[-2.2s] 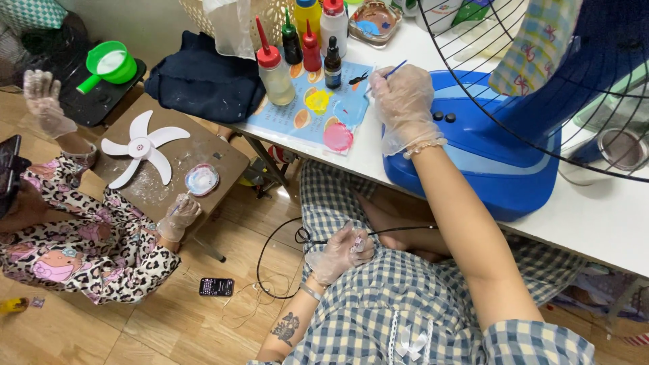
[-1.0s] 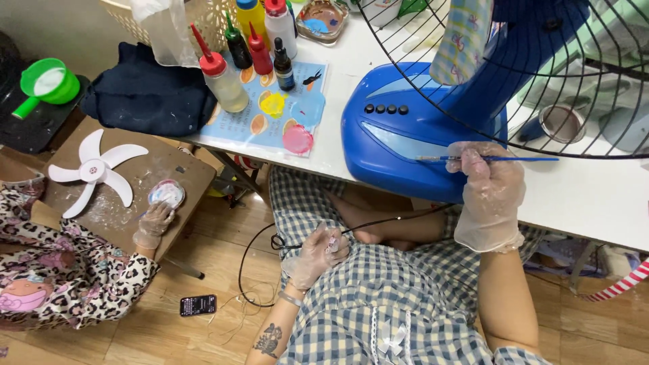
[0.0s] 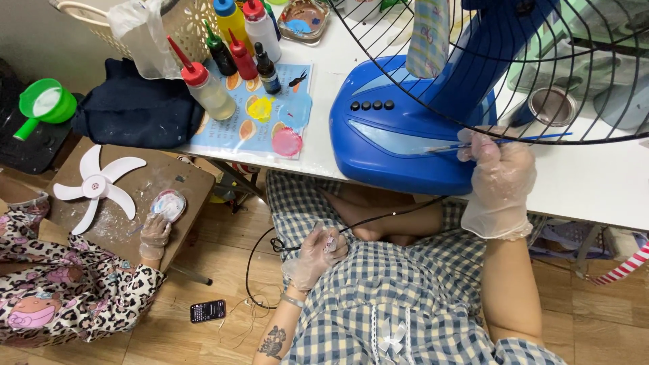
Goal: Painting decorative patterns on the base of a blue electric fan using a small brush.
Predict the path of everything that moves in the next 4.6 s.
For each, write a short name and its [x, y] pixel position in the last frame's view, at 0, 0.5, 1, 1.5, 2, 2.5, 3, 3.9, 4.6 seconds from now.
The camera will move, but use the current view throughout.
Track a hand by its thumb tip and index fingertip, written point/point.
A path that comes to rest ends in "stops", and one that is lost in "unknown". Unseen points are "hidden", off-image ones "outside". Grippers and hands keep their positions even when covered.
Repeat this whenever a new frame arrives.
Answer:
small blue paintbrush: [497, 143] [481, 145] [514, 142] [490, 144] [491, 136] [523, 136] [489, 133] stops
right hand: [482, 135]/[466, 140] [465, 138]/[446, 146] [500, 136]/[494, 153] [471, 129]/[456, 149] [468, 124]/[460, 141] [512, 119]/[506, 138] [477, 121]/[461, 127] [469, 122]/[460, 136] [468, 131]/[458, 139]

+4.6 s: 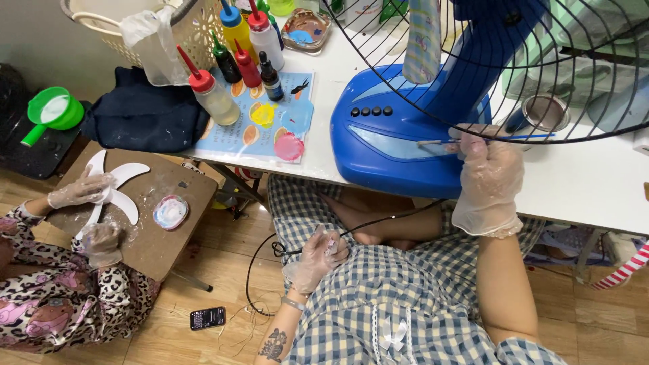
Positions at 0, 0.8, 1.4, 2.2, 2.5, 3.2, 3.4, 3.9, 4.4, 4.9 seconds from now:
small blue paintbrush: [487, 140] [479, 143] [500, 142] [545, 146] [524, 148] [617, 126] [579, 105] [613, 119] [346, 141] [293, 82]
right hand: [466, 135]/[456, 143] [450, 135]/[450, 147] [488, 139]/[479, 149] [533, 138]/[518, 145] [512, 138]/[497, 152] [604, 108]/[595, 128] [566, 110]/[587, 111] [613, 100]/[605, 118] [323, 146]/[319, 141] [282, 85]/[283, 89]

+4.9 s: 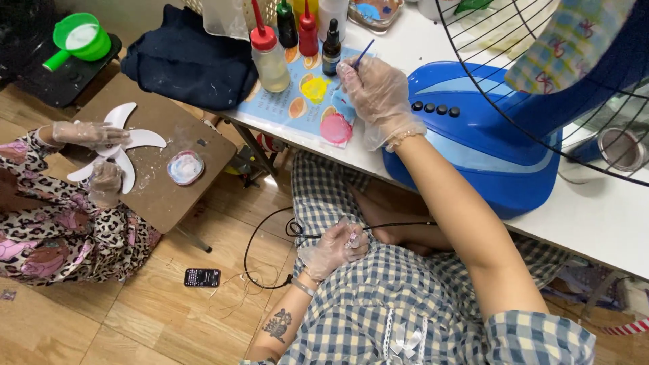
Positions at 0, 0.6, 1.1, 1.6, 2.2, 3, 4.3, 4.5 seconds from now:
small blue paintbrush: [356, 64] [356, 76] [356, 77] [352, 81] [355, 76] [364, 70] [376, 63] [369, 68]
right hand: [344, 65]/[342, 69] [344, 75]/[342, 87] [344, 76]/[341, 75] [344, 81]/[341, 85] [343, 76]/[343, 79] [353, 69]/[353, 74] [370, 63]/[366, 74] [362, 68]/[363, 86]

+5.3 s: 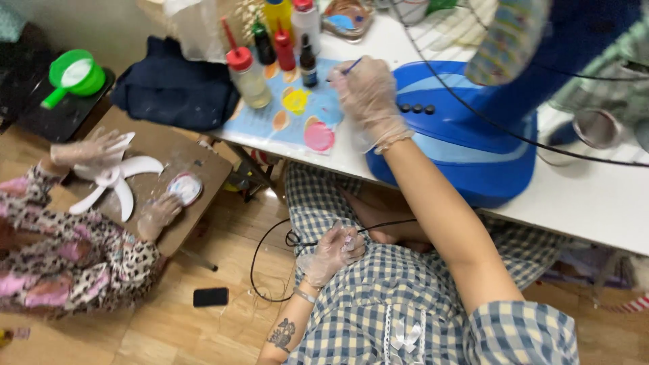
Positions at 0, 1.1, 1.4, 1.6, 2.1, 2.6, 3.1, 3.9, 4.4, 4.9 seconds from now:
small blue paintbrush: [345, 72] [542, 164] [564, 163] [562, 165] [569, 159] [554, 158] [554, 154] [571, 155] [546, 162] [581, 164]
right hand: [332, 74]/[333, 76] [523, 152]/[500, 161] [551, 165]/[546, 159] [562, 162]/[543, 161] [556, 152]/[541, 157] [542, 145]/[521, 167] [538, 143]/[519, 158] [563, 151]/[533, 146] [530, 159]/[516, 167] [570, 162]/[550, 161]

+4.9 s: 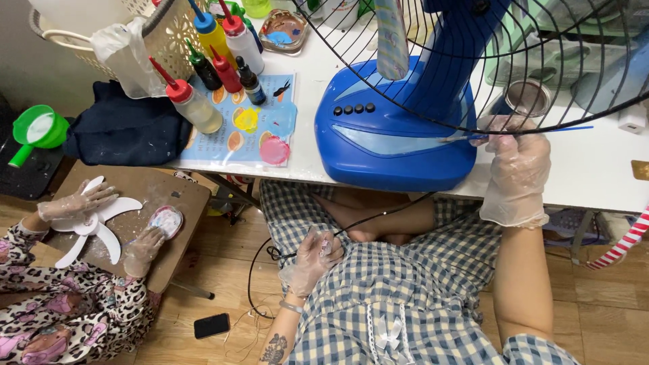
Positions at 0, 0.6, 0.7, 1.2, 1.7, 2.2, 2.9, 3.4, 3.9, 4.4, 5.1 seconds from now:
small blue paintbrush: [517, 133] [534, 133] [521, 136] [518, 137] [539, 124] [487, 86] [480, 88] [472, 106] [470, 141] [520, 174] [479, 172]
blue electric fan: [439, 80] [439, 80] [439, 80] [439, 80] [439, 80] [445, 78] [447, 61] [443, 74] [442, 85] [440, 83] [427, 62]
left hand: [315, 229]/[322, 247] [314, 230]/[323, 243] [315, 231]/[323, 245] [315, 231]/[324, 245] [320, 237]/[331, 237] [403, 245]/[372, 183] [387, 205]/[335, 148] [399, 203]/[324, 136] [371, 206]/[332, 125] [407, 207]/[350, 148] [375, 174]/[337, 127]
right hand: [504, 133]/[493, 134] [518, 132]/[503, 141] [506, 132]/[496, 126] [499, 133]/[491, 127] [545, 105]/[527, 92] [436, 52]/[441, 18] [451, 92]/[436, 84] [422, 94]/[448, 80] [426, 127]/[457, 106] [491, 149]/[510, 120] [438, 181]/[476, 144]

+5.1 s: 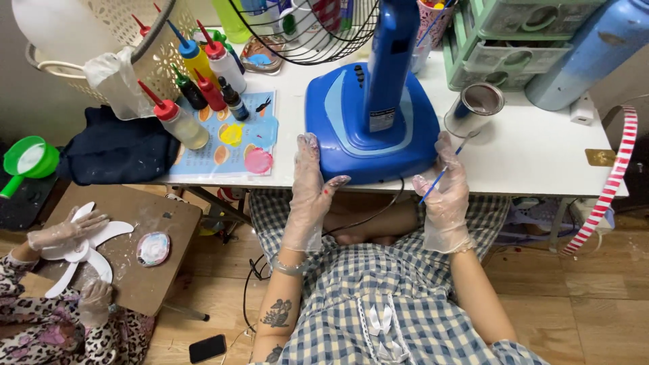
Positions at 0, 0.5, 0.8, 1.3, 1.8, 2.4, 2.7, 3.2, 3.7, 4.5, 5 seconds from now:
small blue paintbrush: [446, 168] [553, 100] [507, 81] [537, 94] [296, 121] [274, 95] [277, 99] [281, 94] [280, 98] [288, 95] [293, 92]
left hand: [351, 177]/[312, 135] [298, 237]/[299, 214] [280, 239]/[278, 223] [297, 237]/[290, 226] [300, 231]/[294, 224] stops
right hand: [410, 179]/[441, 143] [542, 90]/[527, 96] [493, 88]/[514, 93] [551, 116]/[543, 114] [274, 125]/[279, 120] [263, 99]/[265, 105] [268, 105]/[272, 112] [272, 100]/[276, 113] [273, 102]/[271, 113] [280, 103]/[284, 106] [283, 100]/[289, 102]

